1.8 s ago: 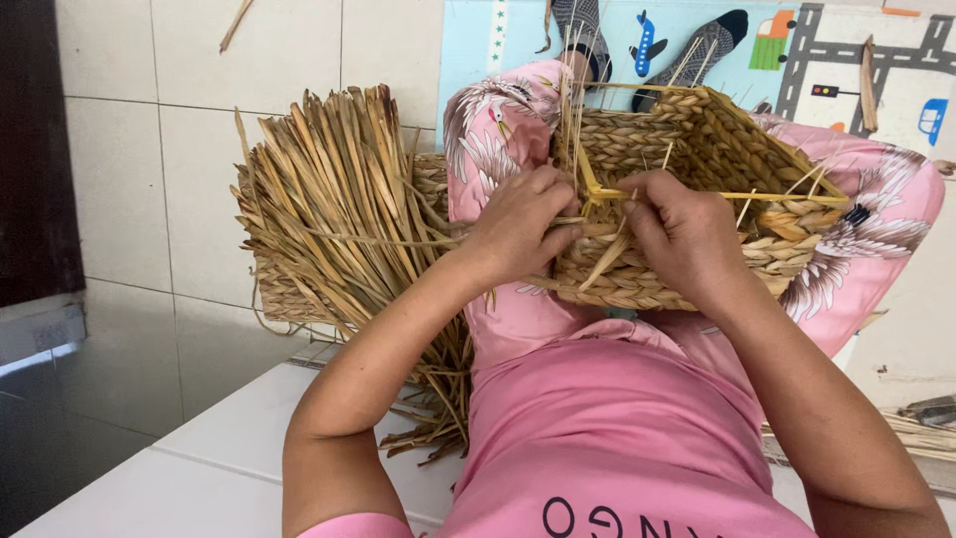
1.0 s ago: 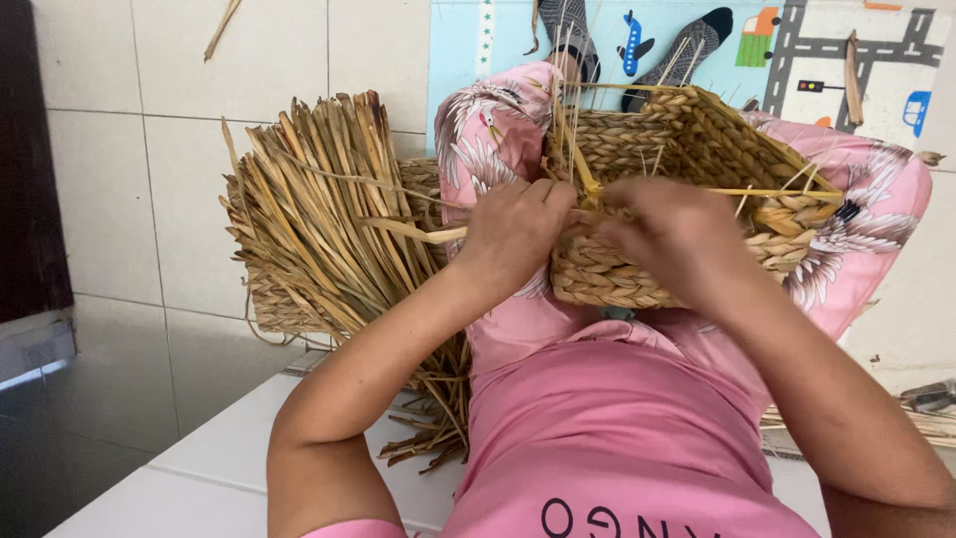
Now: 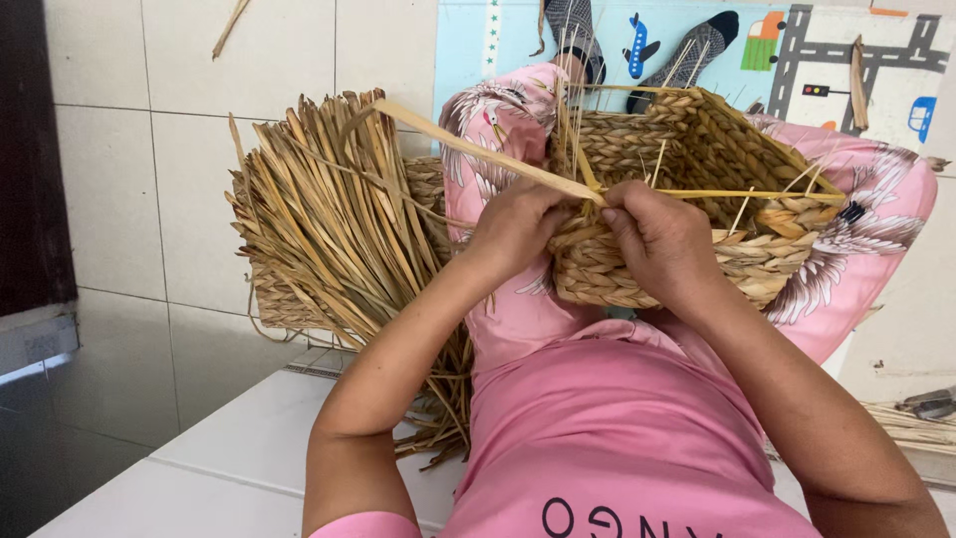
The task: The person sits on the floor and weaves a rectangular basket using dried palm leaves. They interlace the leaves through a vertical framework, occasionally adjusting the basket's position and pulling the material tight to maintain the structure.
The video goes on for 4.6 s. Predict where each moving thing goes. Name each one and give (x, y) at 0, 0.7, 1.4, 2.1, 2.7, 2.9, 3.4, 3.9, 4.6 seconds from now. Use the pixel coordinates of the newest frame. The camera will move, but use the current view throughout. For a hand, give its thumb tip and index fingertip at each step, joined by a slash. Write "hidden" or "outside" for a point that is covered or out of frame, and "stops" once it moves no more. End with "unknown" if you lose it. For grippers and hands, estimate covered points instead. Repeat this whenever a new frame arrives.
dried leaf weaving strand: (493, 155) (734, 290) (733, 242) (788, 235) (500, 233) (503, 230) (496, 221) (504, 231) (523, 226)
left hand: (564, 212)/(573, 196) (588, 212)/(597, 202) (548, 201)/(539, 201) (549, 209)/(551, 178) (437, 190)/(438, 189) (557, 238)/(552, 208) (527, 238)/(526, 223) (555, 243)/(543, 241) (573, 242)/(555, 230)
right hand: (606, 210)/(611, 205) (606, 224)/(617, 191) (662, 221)/(664, 226) (670, 218)/(657, 215) (610, 229)/(601, 207) (610, 225)/(596, 209) (588, 244)/(582, 230) (585, 232)/(576, 219) (587, 232)/(576, 218)

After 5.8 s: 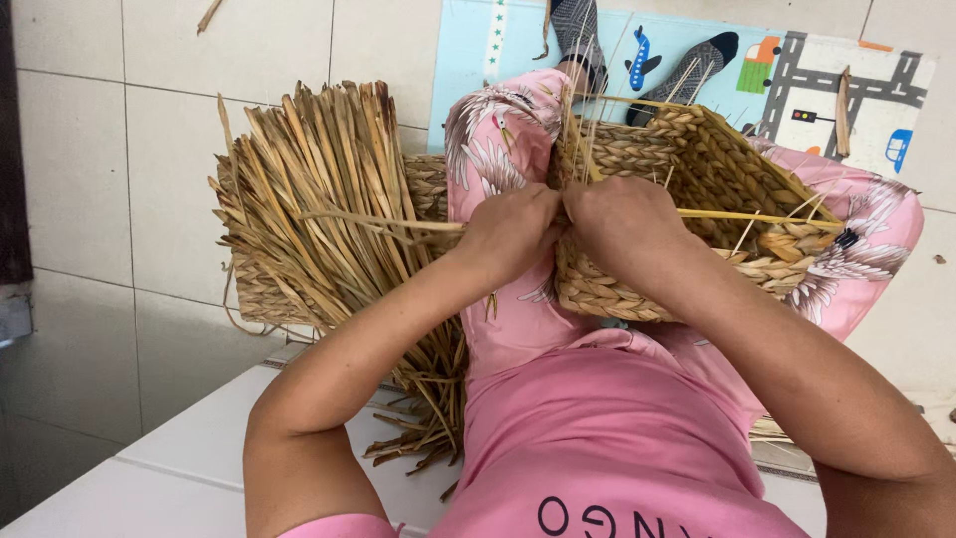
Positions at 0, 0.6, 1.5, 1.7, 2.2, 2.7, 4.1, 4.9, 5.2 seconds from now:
woven rectangular basket: (687, 214) (691, 219) (639, 198) (654, 189) (642, 194) (635, 189) (633, 179) (637, 186) (644, 185)
dried leaf weaving strand: (448, 226) (481, 179) (612, 298) (621, 289) (606, 272) (639, 205) (595, 222) (545, 184) (559, 188)
left hand: (560, 226)/(551, 213) (565, 255)/(564, 223) (478, 147)/(458, 132) (531, 220)/(474, 186) (580, 223)/(559, 182) (674, 135)/(683, 89) (743, 204)/(753, 195) (716, 191)/(719, 183) (708, 200)/(715, 188)
right hand: (583, 221)/(588, 216) (617, 205)/(633, 204) (807, 256)/(817, 239) (803, 233)/(808, 221) (802, 229)/(799, 211) (790, 224)/(789, 213) (783, 227)/(775, 206) (785, 206)/(788, 212) (758, 213)/(775, 206)

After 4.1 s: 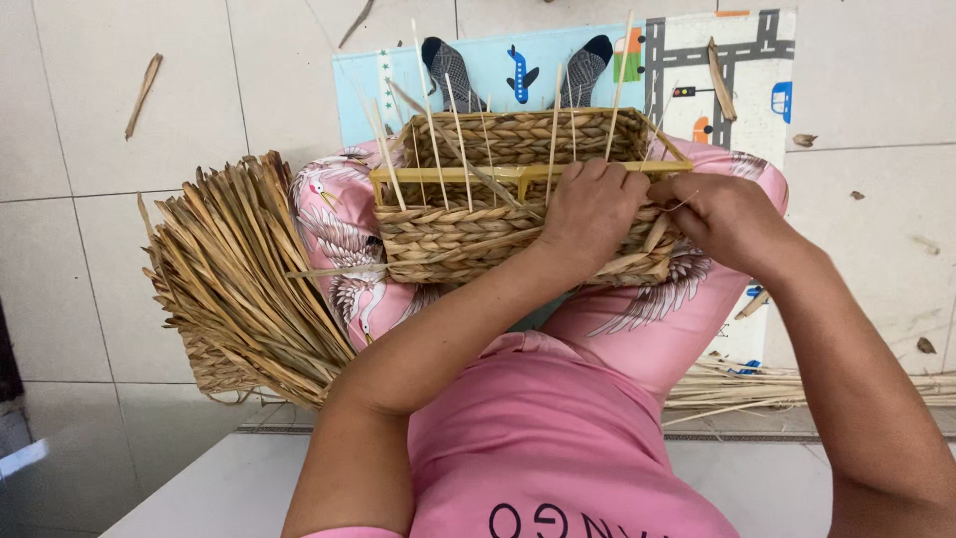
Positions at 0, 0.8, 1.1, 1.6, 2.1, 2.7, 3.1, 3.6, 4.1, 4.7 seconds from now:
dried leaf weaving strand: (500, 244) (446, 218) (459, 219) (604, 168) (505, 180) (501, 192) (486, 189) (488, 193) (502, 170) (508, 212)
left hand: (627, 200)/(632, 191) (601, 193)/(600, 186) (596, 203)/(600, 190) (651, 201)/(646, 196) (593, 201)/(593, 194) (607, 243)/(618, 211) (575, 194)/(590, 187) (517, 283)/(531, 252) (530, 216)/(536, 196) (617, 194)/(632, 147)
right hand: (669, 214)/(657, 196) (668, 194)/(674, 198) (642, 206)/(655, 197) (661, 215)/(660, 202) (644, 202)/(638, 190) (645, 188)/(642, 179) (652, 185)/(663, 181) (613, 208)/(617, 197) (619, 204)/(626, 192) (638, 213)/(626, 202)

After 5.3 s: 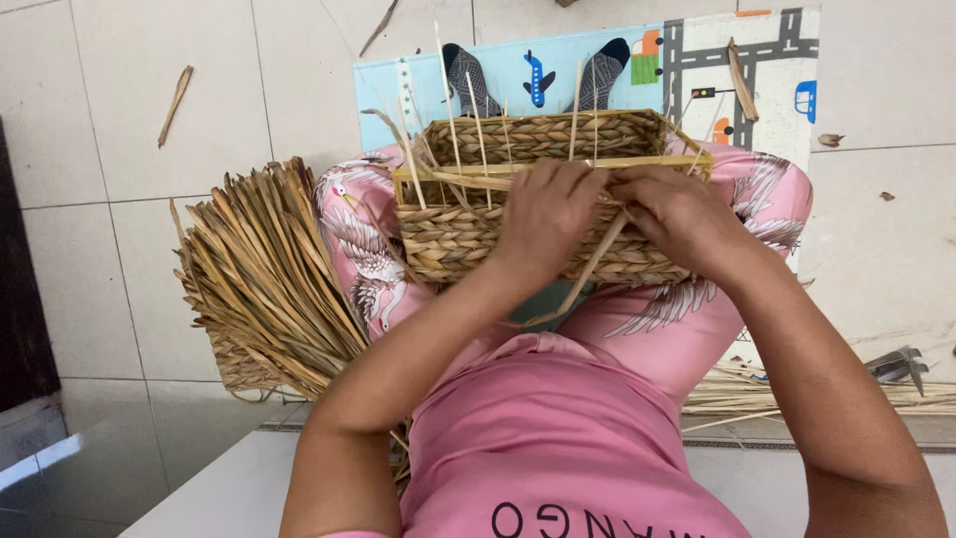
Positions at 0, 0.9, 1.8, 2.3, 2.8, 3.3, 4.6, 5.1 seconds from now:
dried leaf weaving strand: (485, 182) (443, 199) (458, 172) (449, 203) (458, 206) (441, 229) (497, 223) (428, 216)
left hand: (591, 206)/(599, 181) (553, 193)/(557, 184) (558, 192)/(563, 170) (559, 216)/(560, 212) (557, 191)/(566, 180) (547, 263)/(555, 230) (573, 234)/(592, 215) (546, 196)/(541, 164)
right hand: (623, 210)/(619, 198) (601, 194)/(619, 182) (606, 199)/(598, 190) (605, 182)/(600, 170) (602, 178)/(599, 167) (581, 202)/(578, 193) (581, 188)/(586, 183) (590, 199)/(585, 189)

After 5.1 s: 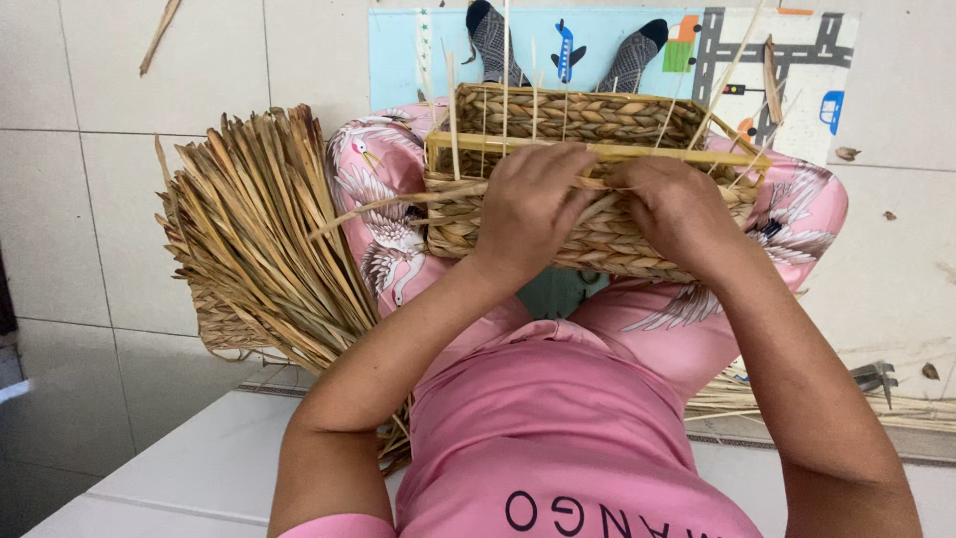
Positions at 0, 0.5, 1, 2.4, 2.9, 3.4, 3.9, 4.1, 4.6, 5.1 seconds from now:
woven rectangular basket: (589, 182) (585, 184) (591, 185) (588, 182) (594, 179) (601, 174) (600, 174) (594, 178) (606, 170) (606, 170)
dried leaf weaving strand: (456, 193) (458, 198) (434, 180) (687, 159) (762, 216) (742, 166) (652, 158) (563, 194) (427, 215) (429, 200)
left hand: (585, 186)/(588, 152) (584, 215)/(583, 201) (571, 177)/(574, 160) (586, 176)/(587, 157) (576, 174)/(565, 165) (551, 172)/(543, 174) (544, 178)/(547, 181) (538, 201)/(542, 198) (440, 198)/(446, 190) (258, 254)/(242, 264)
right hand: (625, 194)/(621, 184) (619, 174)/(615, 163) (592, 189)/(606, 177) (625, 165)/(632, 166) (624, 170)/(639, 166) (639, 165)/(653, 166) (641, 191)/(639, 195) (577, 177)/(572, 161) (434, 244)/(415, 216) (496, 225)/(487, 213)

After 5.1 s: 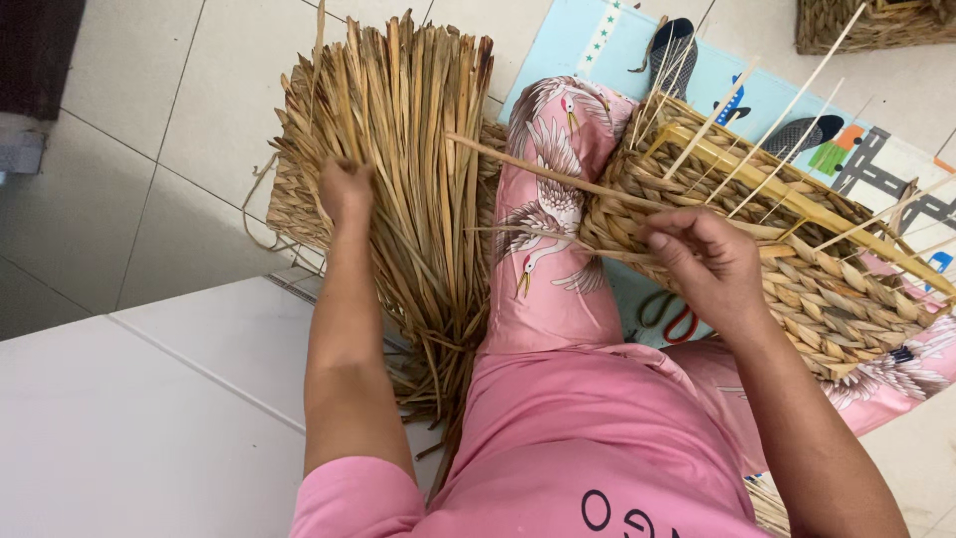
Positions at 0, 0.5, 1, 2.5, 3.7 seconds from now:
dried leaf weaving strand: (597, 190) (597, 190) (597, 190) (597, 190) (558, 170)
long flat dried leaf: hidden (349, 127) (360, 151) (719, 193) (567, 214)
left hand: (363, 161)/(344, 163) (366, 171)/(361, 170) (381, 154)/(378, 149) (519, 159)/(524, 125) (746, 214)/(745, 207)
right hand: (658, 240)/(653, 225) (656, 247)/(649, 236) (662, 246)/(657, 236) (943, 231)/(954, 241) (782, 247)/(783, 238)

